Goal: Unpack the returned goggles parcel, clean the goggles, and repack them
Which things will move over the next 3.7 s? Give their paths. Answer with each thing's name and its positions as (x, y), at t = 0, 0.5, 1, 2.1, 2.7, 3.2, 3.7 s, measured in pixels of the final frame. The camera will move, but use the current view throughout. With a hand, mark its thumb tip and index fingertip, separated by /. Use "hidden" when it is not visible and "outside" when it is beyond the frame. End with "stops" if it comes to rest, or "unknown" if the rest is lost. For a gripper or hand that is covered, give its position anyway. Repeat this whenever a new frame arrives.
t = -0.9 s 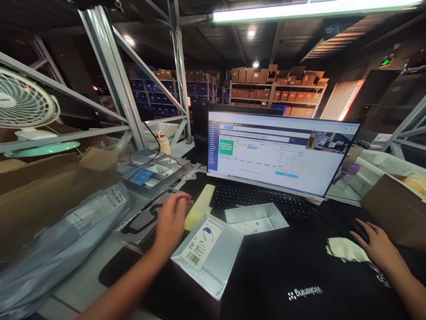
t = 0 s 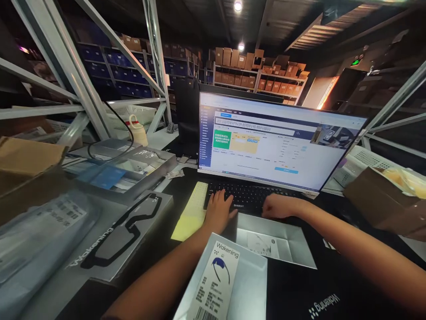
right hand: (261, 213)/(268, 216) (242, 207)/(239, 197) (251, 199)/(242, 192) (250, 205)/(243, 188) (340, 215)/(340, 210) (338, 219)/(336, 209) (338, 219)/(336, 210)

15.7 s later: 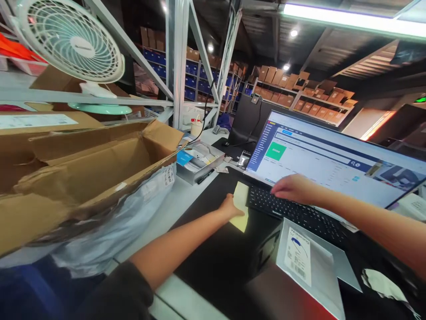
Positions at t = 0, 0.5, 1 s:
right hand: (278, 196)/(273, 198) (247, 214)/(244, 211) (246, 213)/(246, 213)

